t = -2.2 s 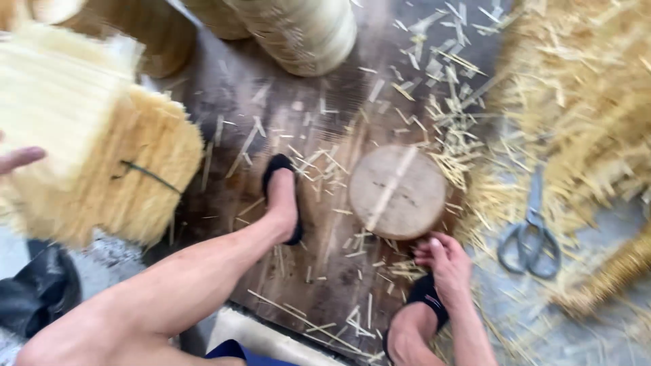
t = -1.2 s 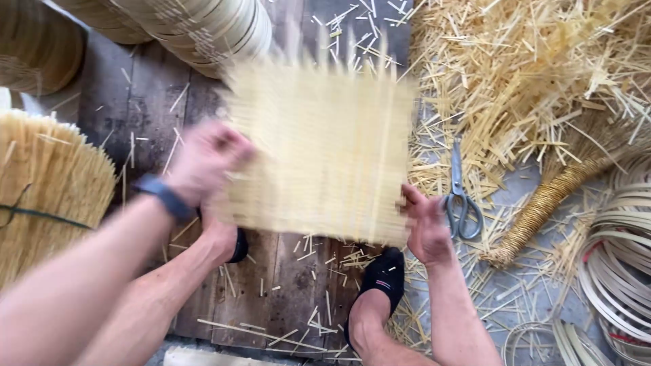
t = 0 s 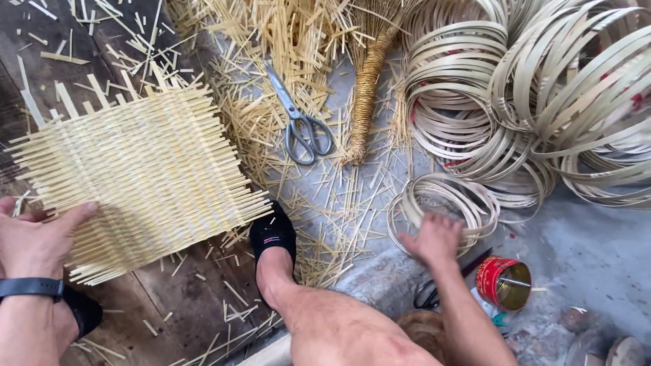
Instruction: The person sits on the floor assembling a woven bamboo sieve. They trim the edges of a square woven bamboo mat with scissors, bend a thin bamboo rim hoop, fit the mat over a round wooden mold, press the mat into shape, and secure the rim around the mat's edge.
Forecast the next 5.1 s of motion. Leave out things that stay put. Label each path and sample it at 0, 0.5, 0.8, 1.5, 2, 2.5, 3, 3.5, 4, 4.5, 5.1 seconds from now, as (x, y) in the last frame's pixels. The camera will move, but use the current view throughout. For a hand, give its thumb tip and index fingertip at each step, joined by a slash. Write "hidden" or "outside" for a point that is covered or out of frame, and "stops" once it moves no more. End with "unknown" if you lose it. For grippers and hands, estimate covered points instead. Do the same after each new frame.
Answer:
woven bamboo mat: (137, 178) (142, 181) (149, 185) (144, 175) (153, 201) stops
thin bamboo rim hoop: hidden hidden hidden (404, 157) (359, 213) (241, 226) (232, 308) (117, 178) (175, 239) (163, 208) (178, 188)
small bunch of bamboo hoops: (444, 213) (412, 181) (367, 146) (371, 163) stops
left hand: (89, 212)/(16, 201) (95, 215)/(26, 212) (96, 217)/(0, 210) (28, 193)/(22, 221) (143, 180)/(109, 158) (185, 197)/(201, 179) (113, 183)/(172, 240) outside/(44, 211) (70, 209)/(85, 236) (63, 205)/(76, 216) (123, 210)/(115, 205)
right hand: (399, 231)/(435, 213) (387, 214)/(393, 209) (367, 181)/(366, 170) (391, 192)/(389, 186) (390, 202)/(397, 203) (295, 318)/(268, 238) (160, 261)/(144, 251) (196, 130)/(194, 132) (210, 159)/(211, 187) (225, 169)/(225, 166) (226, 163)/(226, 153)

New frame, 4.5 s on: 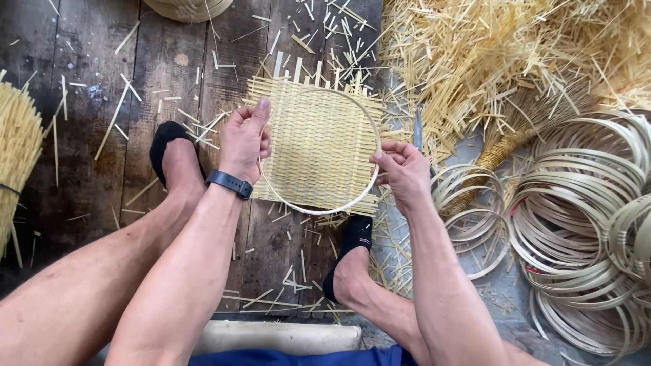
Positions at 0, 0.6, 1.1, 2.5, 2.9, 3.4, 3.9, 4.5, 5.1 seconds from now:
woven bamboo mat: (317, 144) (317, 144) (317, 144) (314, 143) (320, 146) (331, 127) (320, 130) (337, 123) (329, 141)
round wooden mold: hidden hidden hidden hidden hidden (324, 129) (312, 143) (328, 131) (321, 147)
thin bamboo rim hoop: (319, 150) (312, 145) (314, 150) (313, 151) (316, 153) (322, 137) (312, 147) (327, 133) (319, 149)
grey metal scissors: (420, 157) (420, 157) (420, 157) (420, 157) (420, 157) (420, 157) (402, 162) (410, 173) (364, 165)
left hand: (266, 107)/(266, 119) (264, 137)/(261, 130) (270, 139)/(264, 134) (325, 99)/(321, 102) (323, 99)/(318, 100) (312, 157)/(331, 148) (330, 164)/(323, 118) (336, 169)/(350, 132) (331, 175)/(319, 116)
right hand: (377, 150)/(378, 149) (359, 149)/(362, 141) (362, 151)/(366, 145) (333, 108)/(333, 97) (359, 106)/(351, 108) (422, 182)/(418, 178) (393, 189)/(422, 178) (385, 198)/(394, 194) (367, 184)/(386, 180)

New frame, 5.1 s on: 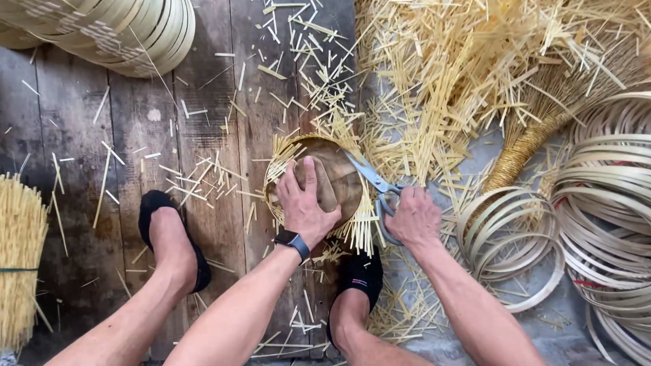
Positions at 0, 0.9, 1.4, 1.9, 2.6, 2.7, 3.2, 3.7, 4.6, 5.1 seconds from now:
woven bamboo mat: (317, 188) (313, 190) (317, 191) (312, 189) (318, 196) (318, 195) (321, 199) (324, 201) (317, 205) (314, 199)
round wooden mold: (319, 185) (317, 188) (320, 191) (315, 189) (321, 198) (320, 196) (323, 200) (324, 201) (317, 205) (314, 199)
thin bamboo rim hoop: (317, 187) (315, 190) (319, 191) (314, 190) (321, 198) (320, 196) (323, 200) (324, 201) (317, 205) (314, 199)
grey metal scissors: (378, 188) (388, 173) (387, 175) (390, 174) (390, 177) (391, 178) (391, 181) (381, 179) stops
left hand: (339, 209)/(308, 156) (323, 215)/(322, 159) (326, 208)/(317, 160) (312, 208)/(323, 163) (340, 227)/(346, 199) (337, 231)/(346, 206) (350, 220)/(317, 173) (327, 219)/(327, 167) (312, 223)/(341, 188) (334, 232)/(334, 197)
right hand: (385, 208)/(408, 199) (405, 184)/(411, 184) (408, 180)/(416, 179) (403, 179)/(415, 180) (404, 184)/(415, 175) (407, 187)/(417, 183) (400, 188)/(414, 184) (392, 191)/(414, 183) (398, 187)/(410, 177) (402, 187)/(407, 190)

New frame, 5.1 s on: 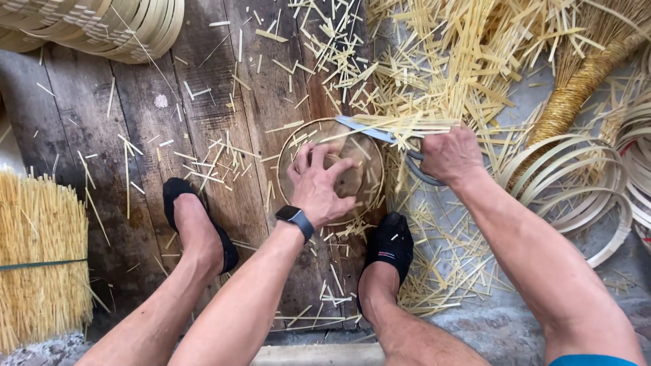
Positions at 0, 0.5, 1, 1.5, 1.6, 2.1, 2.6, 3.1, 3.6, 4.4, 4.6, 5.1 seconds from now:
woven bamboo mat: (331, 171) (334, 174) (333, 171) (338, 179) (348, 178) (352, 175) (347, 175) (352, 162) (351, 165) (312, 166) (309, 164) (274, 44)
round wooden mold: (331, 171) (333, 174) (333, 171) (338, 178) (348, 178) (352, 175) (346, 176) (351, 163) (350, 166) (427, 175) (449, 163) (445, 167)
thin bamboo rim hoop: (331, 171) (333, 174) (333, 171) (338, 178) (348, 178) (352, 175) (346, 175) (351, 162) (350, 166) (312, 166) (309, 165) (267, 45)
grey metal scissors: (399, 141) (395, 139) (397, 140) (480, 113) stops
left hand: (355, 204)/(352, 167) (353, 212)/(358, 175) (350, 202)/(353, 181) (328, 122)/(320, 122) (349, 126)/(342, 125) (318, 129)/(309, 118) (303, 159)/(300, 160) (315, 191)/(320, 190) (324, 198)/(327, 195) (265, 138)/(278, 157) (293, 151)/(282, 138) (266, 143)/(276, 127)
right hand: (431, 149)/(436, 152) (420, 144)/(432, 137) (415, 153)/(436, 143) (431, 163)/(443, 150) (398, 165)/(403, 158) (459, 131)/(459, 123) (395, 176)/(395, 178) (388, 185)/(385, 185) (385, 192)/(389, 185) (449, 187)/(437, 159) (444, 169)/(474, 158) (434, 170)/(474, 159)

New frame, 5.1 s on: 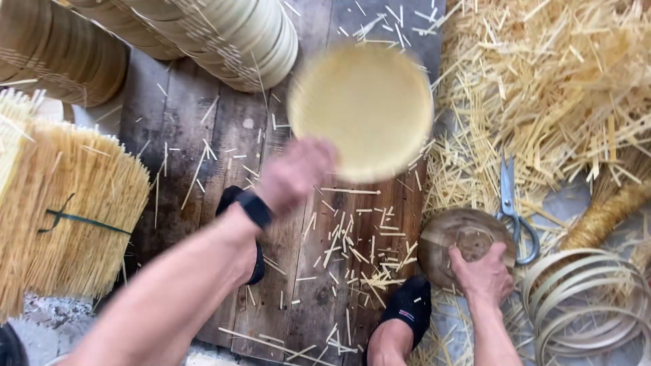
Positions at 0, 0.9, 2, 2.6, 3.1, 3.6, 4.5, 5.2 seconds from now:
woven bamboo mat: (360, 112) hidden hidden hidden hidden outside stops
round wooden mold: (466, 249) (468, 249) (374, 206) stops
woven bamboo mat: hidden hidden hidden hidden hidden hidden (31, 170) (2, 162)
left hand: (331, 182)/(343, 171) (333, 134)/(317, 105) (140, 58)/(158, 63) (152, 20)/(171, 11) (159, 23)/(181, 13) outside outside outside
right hand: (454, 249)/(491, 251) (460, 250)/(496, 255) (439, 213)/(429, 183) outside outside outside outside unknown

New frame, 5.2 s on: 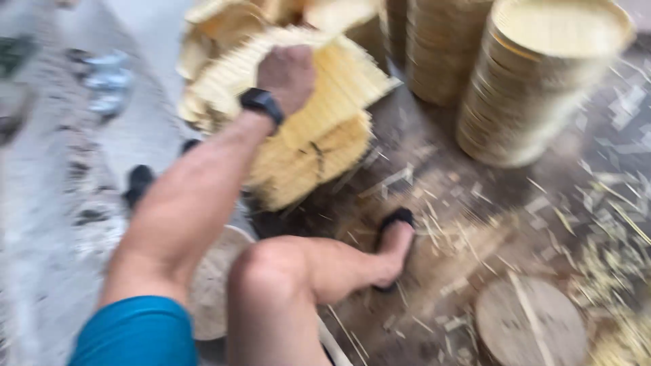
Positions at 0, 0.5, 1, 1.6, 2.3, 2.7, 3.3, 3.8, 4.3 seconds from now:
woven bamboo mat: (285, 86) (571, 255) (469, 311) (492, 303) (491, 299) (495, 310) stops
left hand: (308, 56)/(304, 63) (507, 305)/(536, 285) (440, 275)/(430, 248) (466, 317)/(507, 291) (451, 336)/(503, 325) (613, 359)/outside (609, 345)/outside (533, 282)/outside (540, 303)/(528, 319)

